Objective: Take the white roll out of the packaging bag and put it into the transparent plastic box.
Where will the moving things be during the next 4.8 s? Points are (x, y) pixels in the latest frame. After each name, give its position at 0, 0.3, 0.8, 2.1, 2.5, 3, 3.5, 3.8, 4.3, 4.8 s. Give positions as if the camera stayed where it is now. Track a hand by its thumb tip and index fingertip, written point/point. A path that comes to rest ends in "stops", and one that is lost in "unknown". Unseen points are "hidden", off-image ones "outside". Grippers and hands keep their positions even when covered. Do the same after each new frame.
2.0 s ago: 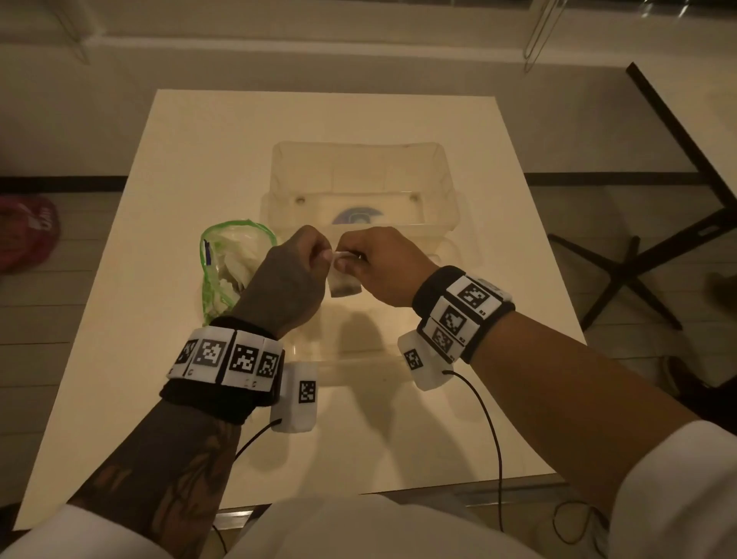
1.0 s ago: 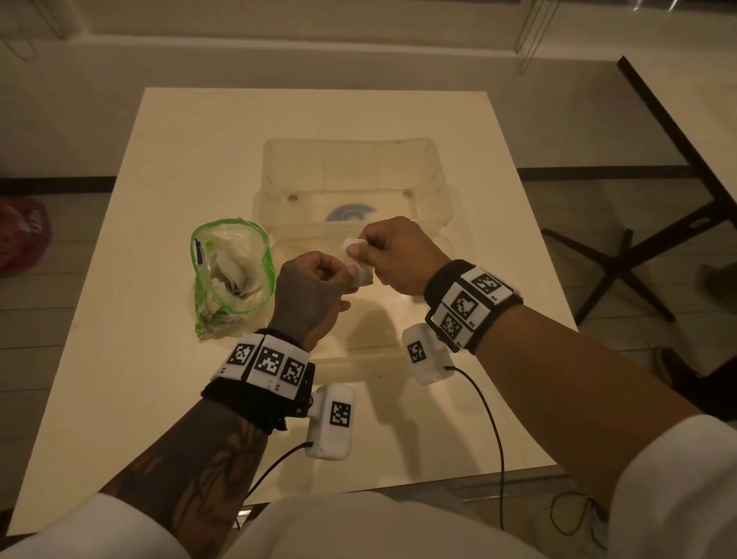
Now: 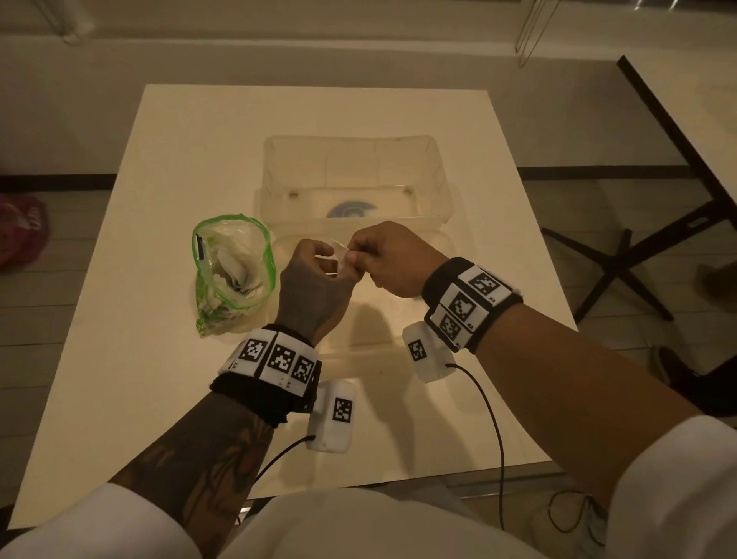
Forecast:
white roll: (343, 255) (347, 255) (353, 269) (362, 277) (367, 281) (364, 275) (361, 275) (362, 277) (364, 285) (381, 282)
left hand: (355, 251)/(333, 250) (351, 260)/(332, 249) (337, 277)/(331, 271) (366, 268)/(364, 277) (378, 282)/(377, 282) (379, 285)/(377, 286) (374, 283)/(376, 289) (370, 282)/(373, 286) (380, 300)/(375, 297) (384, 295)/(382, 294)
right hand: (349, 253)/(350, 268) (349, 251)/(354, 267) (355, 245)/(350, 245) (354, 248)/(354, 257) (360, 254)/(358, 261) (360, 252)/(363, 259) (358, 260)/(361, 266) (359, 259)/(361, 265) (361, 266)/(362, 268) (385, 260)/(383, 261)

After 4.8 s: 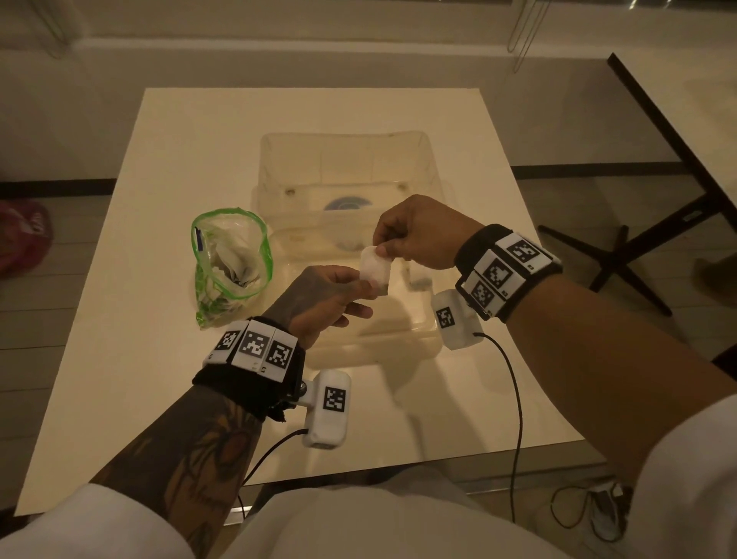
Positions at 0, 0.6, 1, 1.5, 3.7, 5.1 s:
white roll: (374, 270) (416, 265) (417, 266) (416, 282) hidden hidden
left hand: (377, 281)/(376, 282) (371, 299)/(369, 312) (368, 298)/(364, 313) (359, 292)/(359, 306) (248, 281)/(243, 288) (367, 257)/(335, 240)
right hand: (378, 249)/(376, 250) (426, 273)/(425, 273) (431, 260)/(430, 256) (421, 290)/(429, 278) (351, 270)/(347, 282) (345, 221)/(352, 237)

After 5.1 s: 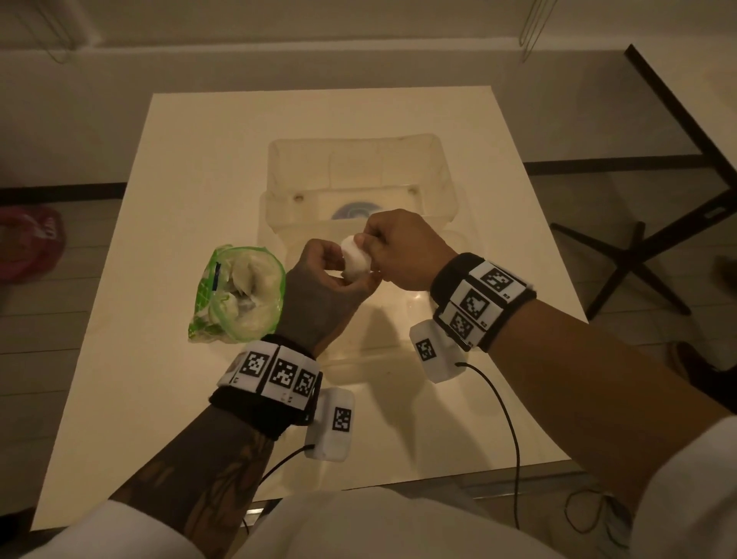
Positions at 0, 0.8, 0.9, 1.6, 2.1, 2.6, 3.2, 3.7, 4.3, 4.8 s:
white roll: (355, 258) (360, 263) (363, 265) (360, 264) (363, 273) (366, 284) (357, 272) (363, 276) (368, 281) (385, 280)
left hand: (379, 270)/(345, 252) (349, 262)/(362, 259) (353, 268)/(345, 258) (352, 262)/(362, 269) (366, 273)/(377, 274) (377, 290)/(381, 295) (370, 278)/(383, 290) (374, 289)/(386, 287) (383, 291)/(387, 294) (398, 295)/(399, 294)
right hand: (356, 232)/(363, 248) (360, 240)/(359, 245) (360, 240)/(361, 245) (361, 237)/(361, 243) (353, 241)/(353, 245) (352, 255)/(357, 269) (352, 253)/(358, 266) (355, 254)/(356, 262) (363, 259)/(361, 265) (386, 258)/(384, 262)

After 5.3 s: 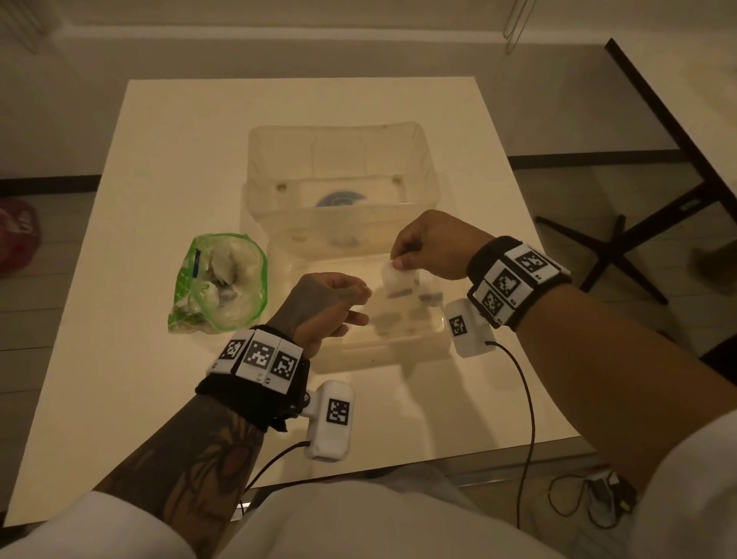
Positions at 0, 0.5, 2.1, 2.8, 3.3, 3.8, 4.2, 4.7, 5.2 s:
white roll: (400, 280) (427, 296) hidden hidden hidden hidden hidden hidden hidden
white roll: hidden hidden hidden hidden hidden (291, 266) (334, 270) (342, 254) (342, 259)
left hand: (368, 289)/(370, 285) (359, 298)/(358, 302) (240, 289)/(238, 290) (230, 273)/(225, 271) (241, 274)/(233, 273) (286, 261)/(280, 262) (325, 265)/(322, 255) (343, 272)/(327, 262) (336, 263)/(343, 263)
right hand: (394, 261)/(392, 262) (426, 292)/(426, 293) (361, 270)/(366, 282) (352, 276)/(361, 284) (350, 276)/(362, 285) (317, 261)/(309, 236) (330, 246)/(331, 254) (343, 229)/(342, 238) (342, 234)/(341, 243)

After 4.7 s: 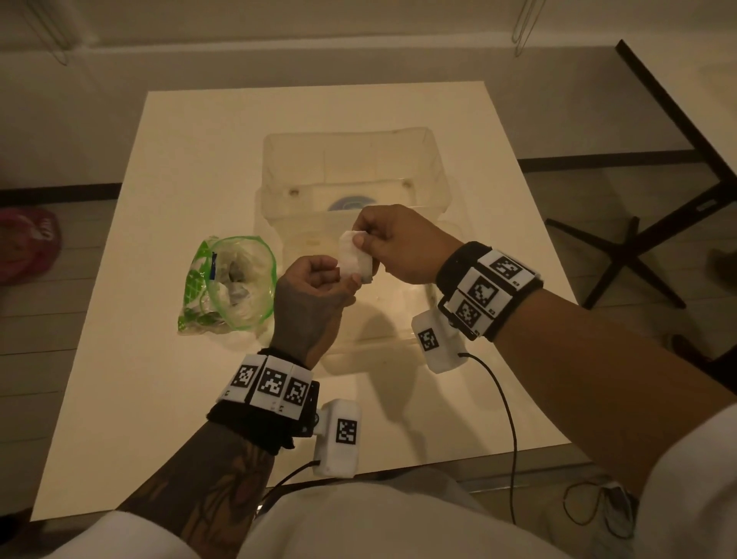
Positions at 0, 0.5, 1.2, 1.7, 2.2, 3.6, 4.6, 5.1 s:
white roll: (355, 257) (355, 261) (363, 284) (362, 290) (366, 290) (365, 285) (441, 306) (447, 309)
left hand: (356, 274)/(340, 264) (349, 266)/(356, 265) (372, 280)/(386, 298) (377, 300)/(385, 306) (381, 295)/(390, 299) (368, 292)/(368, 296) (353, 303)/(359, 306) (352, 307)/(356, 311)
right hand: (355, 232)/(355, 241) (355, 237)/(354, 246) (353, 260)/(359, 270) (353, 275)/(364, 284) (350, 270)/(354, 281) (360, 259)/(366, 267) (435, 288)/(433, 289) (455, 290)/(453, 294)

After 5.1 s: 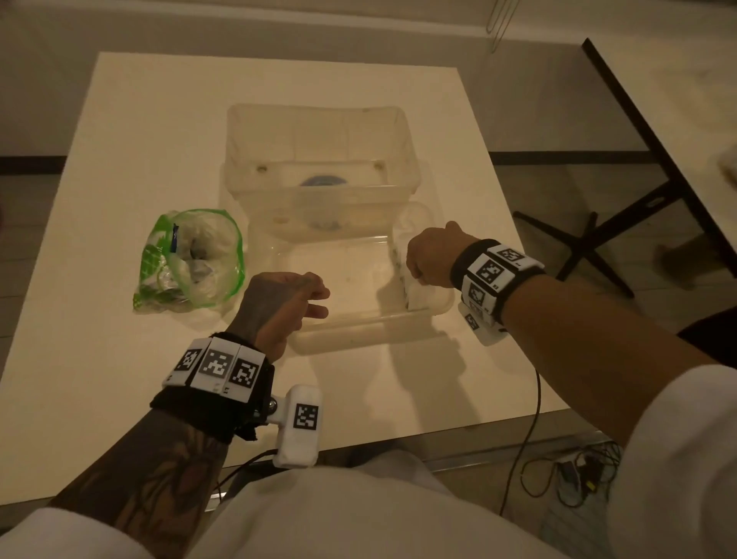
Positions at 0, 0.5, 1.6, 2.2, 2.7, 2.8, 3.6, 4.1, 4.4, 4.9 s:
white roll: hidden hidden hidden hidden (199, 254) (199, 254) (311, 243) (326, 240) (323, 232) (326, 217)
left hand: (319, 283)/(323, 288) (319, 280)/(323, 289) (205, 278)/(197, 259) (205, 281)/(202, 287) (201, 261)/(191, 258) (205, 259)/(189, 263) (318, 244)/(306, 237) (323, 243)/(307, 241) (315, 231)/(310, 232) (310, 229)/(286, 200)
right hand: (422, 270)/(420, 274) (422, 265)/(417, 274) (317, 267)/(325, 275) (320, 270)/(333, 276) (316, 268)/(328, 273) (316, 267)/(328, 271) (312, 224)/(313, 232) (322, 213)/(322, 219) (321, 207)/(320, 210) (321, 202)/(321, 209)

